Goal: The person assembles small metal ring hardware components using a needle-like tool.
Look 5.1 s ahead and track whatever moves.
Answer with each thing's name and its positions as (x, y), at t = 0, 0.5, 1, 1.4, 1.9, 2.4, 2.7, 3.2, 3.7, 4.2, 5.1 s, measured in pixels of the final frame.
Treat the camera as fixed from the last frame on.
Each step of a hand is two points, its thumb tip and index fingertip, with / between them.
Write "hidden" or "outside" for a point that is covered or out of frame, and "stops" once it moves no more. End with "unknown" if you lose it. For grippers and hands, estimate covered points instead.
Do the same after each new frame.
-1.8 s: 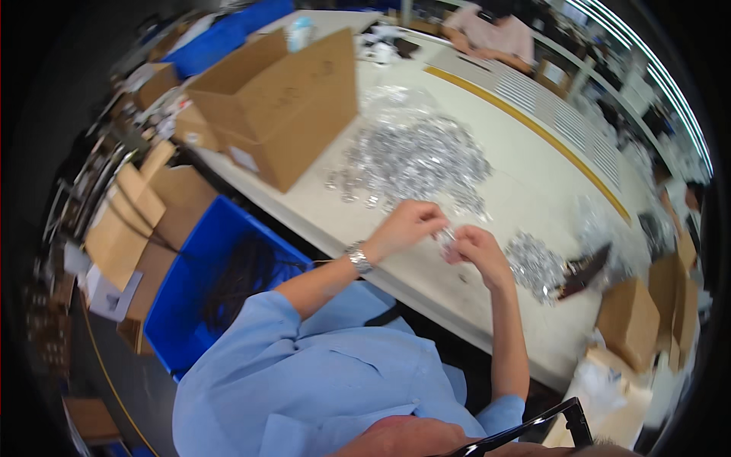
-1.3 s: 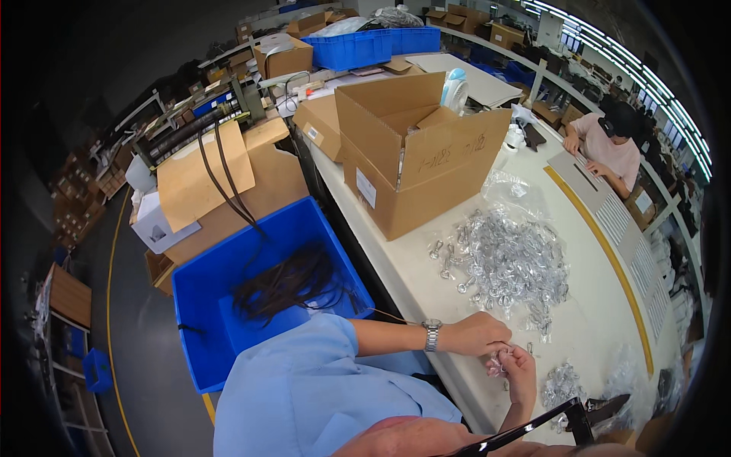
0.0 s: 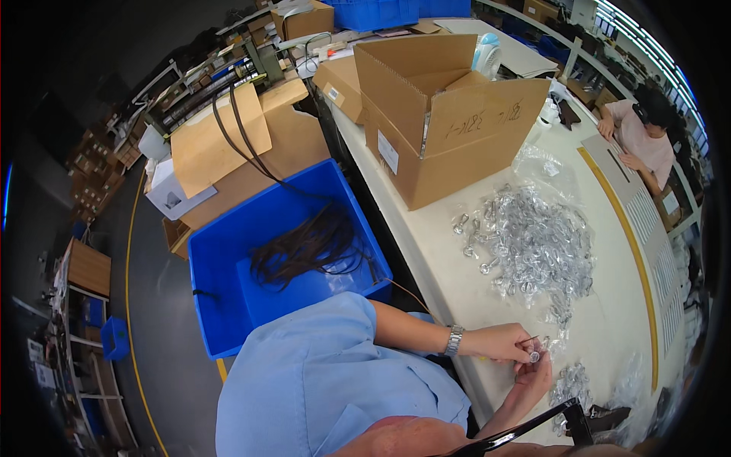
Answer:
yellow-handled awl: hidden hidden (523, 318) (526, 319) (522, 343) (525, 337) (519, 339) (521, 333) (522, 327) stops
metal swivel clasp in plastic sleeve: (535, 353) (533, 358) (534, 346) (535, 350) (534, 358) (517, 366) (510, 370) (516, 362) (518, 364) hidden hidden
left hand: (529, 359)/(521, 364) (526, 358)/(519, 362) (527, 343)/(528, 344) (535, 340)/(537, 341) (531, 354)/(540, 347) (525, 360)/(521, 362) (519, 365)/(517, 364) (513, 355)/(526, 359) (515, 356)/(521, 357) (522, 328)/(520, 334) (532, 336)/(532, 339)
right hand: (549, 355)/(538, 346) (547, 359)/(537, 347) (552, 364)/(541, 351) (549, 362)/(539, 349) (539, 366)/(531, 353) (526, 367)/(508, 365) (520, 370)/(502, 367) (520, 371)/(507, 368) (523, 375)/(520, 368) (540, 319)/(547, 316) (534, 348)/(535, 342)

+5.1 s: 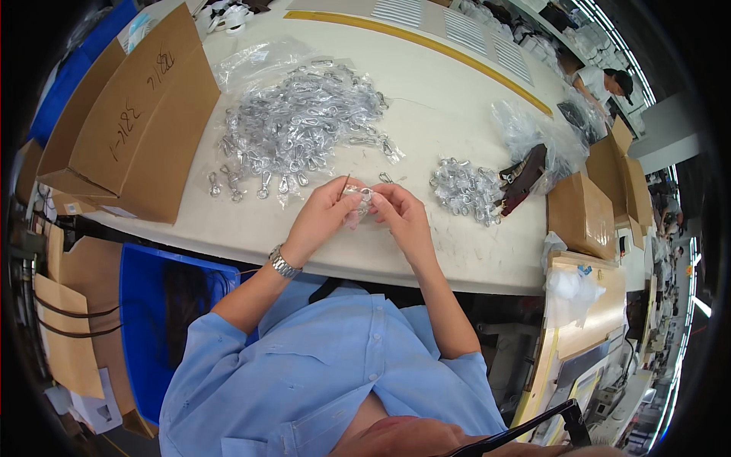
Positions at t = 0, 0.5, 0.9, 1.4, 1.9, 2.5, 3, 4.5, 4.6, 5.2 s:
yellow-handled awl: (343, 190) (354, 203) (358, 206) (360, 212) (365, 217) (337, 204) (329, 213) (347, 195) (344, 198) (349, 194)
metal swivel clasp in plastic sleeve: (363, 201) (372, 217) (377, 218) (376, 222) (384, 223) (350, 204) (369, 216) (369, 221) (364, 220) (378, 223)
left hand: (361, 194)/(367, 193) (370, 217)/(363, 221) (375, 221)/(371, 226) (375, 225)/(383, 226) (378, 222)/(390, 231) (355, 207)/(362, 212) (358, 211)/(366, 208) (368, 213)/(358, 214) (367, 215)/(360, 217) (347, 206)/(356, 201)
right hand: (376, 198)/(374, 193) (379, 200)/(379, 204) (385, 202)/(384, 204) (386, 199)/(387, 206) (407, 184)/(400, 195) (404, 204)/(388, 203) (398, 203)/(381, 205) (368, 222)/(365, 224) (369, 220)/(363, 224) (380, 223)/(373, 231)

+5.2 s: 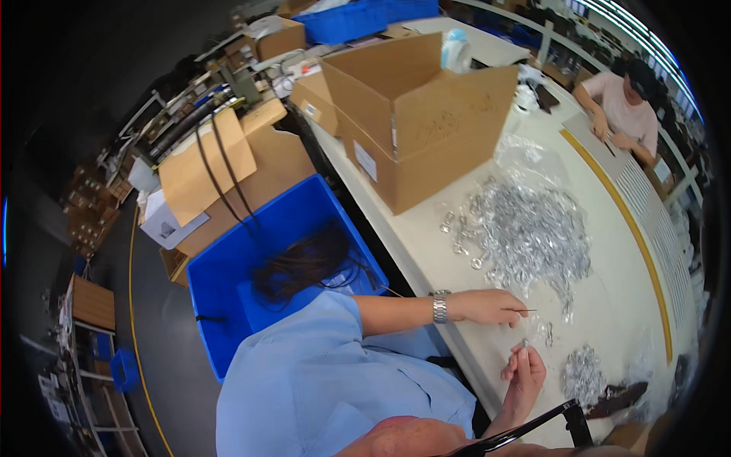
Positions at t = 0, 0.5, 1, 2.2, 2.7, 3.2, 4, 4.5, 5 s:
yellow-handled awl: (522, 311) (521, 334) (518, 328) (520, 288) (513, 322) (516, 307) (514, 327) (518, 317) (516, 305)
metal swivel clasp in plastic sleeve: (523, 346) (514, 337) (512, 336) hidden (562, 349) stops
metal swivel clasp in plastic sleeve: hidden (570, 301) (570, 301) (547, 307) (523, 346) (537, 350) (525, 338) (524, 332) (520, 324)
left hand: (515, 318)/(520, 319) (512, 336)/(524, 338) (508, 334)/(516, 337) (523, 299)/(527, 302) (518, 329)/(510, 324) (524, 322)/(521, 321) (520, 342)/(518, 350) (521, 329)/(516, 337) (524, 320)/(525, 325)
right hand: (525, 348)/(515, 349) (513, 342)/(516, 337) (514, 343)/(520, 336) (543, 314)/(550, 314) (524, 344)/(520, 338) (541, 342)/(534, 336) (541, 340)/(527, 332) (541, 342)/(533, 331) (546, 345)/(538, 335)

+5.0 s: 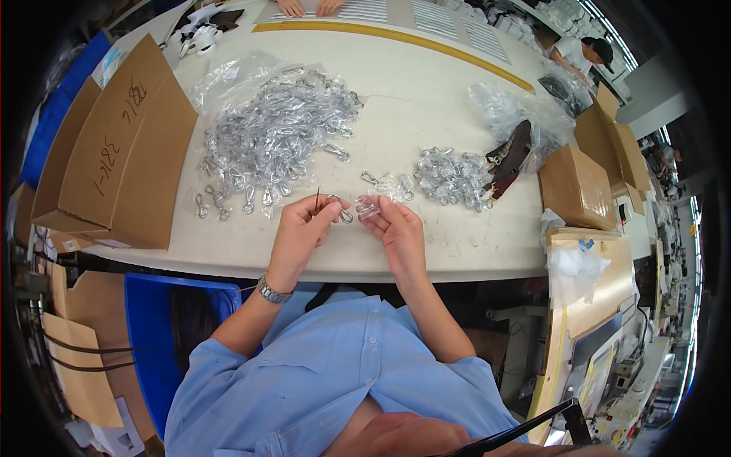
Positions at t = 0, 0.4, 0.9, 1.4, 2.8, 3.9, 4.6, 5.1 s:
yellow-handled awl: (316, 202) (317, 205) (342, 217) (332, 205) hidden (322, 199) (320, 196) (308, 198)
metal swivel clasp in plastic sleeve: (342, 210) (352, 207) (364, 212) (360, 226) (353, 234) (405, 153) stops
metal swivel clasp in plastic sleeve: (336, 152) (336, 152) (336, 152) (336, 152) (336, 152) (334, 147) (340, 211) (346, 214)
left hand: (336, 205)/(345, 207) (340, 204)/(347, 199) (362, 217)/(363, 196) (352, 215)/(357, 218) (344, 241)/(363, 217) (326, 207)/(334, 208) (330, 204)/(334, 194) (331, 206)/(341, 195)
right hand: (386, 199)/(372, 198) (384, 201)/(367, 201) (376, 209)/(362, 204) (362, 223)/(351, 203) (363, 236)/(351, 236) (344, 155)/(345, 149) (341, 214)/(345, 204) (365, 210)/(356, 211)

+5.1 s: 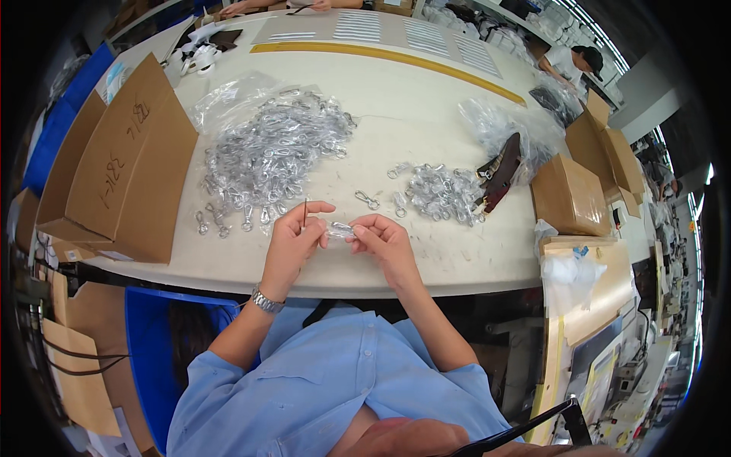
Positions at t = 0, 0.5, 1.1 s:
yellow-handled awl: (304, 216) (321, 226) (329, 239)
left hand: (326, 223)/(335, 213) (337, 230)/(335, 242) (345, 243)/(332, 249)

